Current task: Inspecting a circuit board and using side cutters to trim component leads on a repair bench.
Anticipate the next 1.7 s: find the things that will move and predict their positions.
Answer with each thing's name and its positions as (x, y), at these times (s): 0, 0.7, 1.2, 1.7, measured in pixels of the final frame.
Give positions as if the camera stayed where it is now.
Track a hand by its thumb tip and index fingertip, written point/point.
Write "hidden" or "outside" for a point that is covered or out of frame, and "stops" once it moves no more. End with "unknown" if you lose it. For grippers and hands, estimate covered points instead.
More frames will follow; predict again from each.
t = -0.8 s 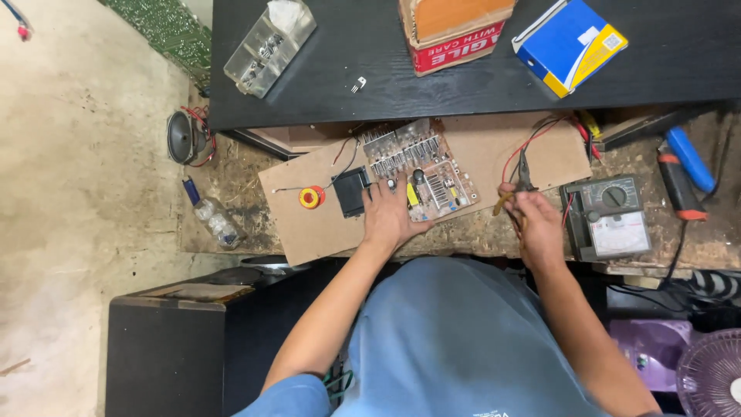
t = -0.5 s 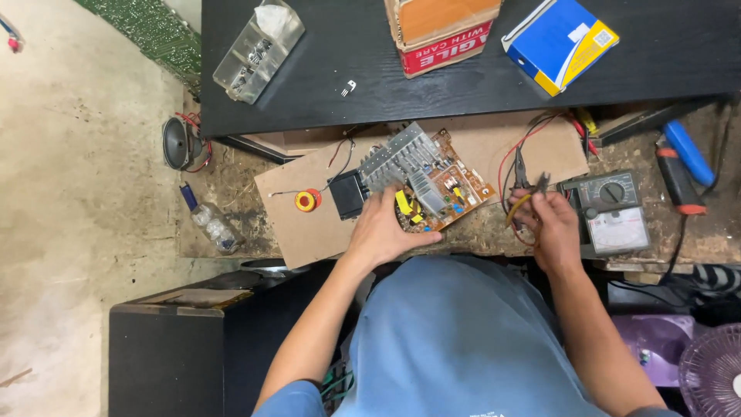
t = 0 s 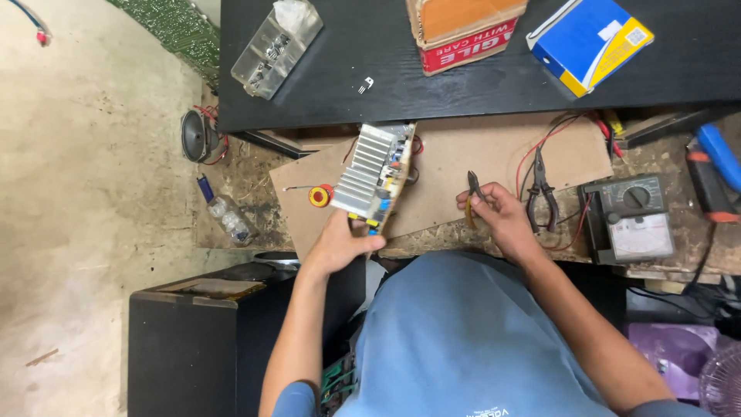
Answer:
circuit board with heatsink: (382, 177) (410, 190) (432, 180) (427, 178)
yellow-handled side cutters: (472, 197) (456, 221) (480, 206) (470, 217)
left hand: (395, 244)/(369, 192) (377, 213)/(394, 210) (428, 193)/(422, 195) (401, 178)/(409, 194)
right hand: (471, 199)/(470, 200) (456, 213)/(458, 223) (467, 212)/(469, 209) (471, 215)/(472, 204)

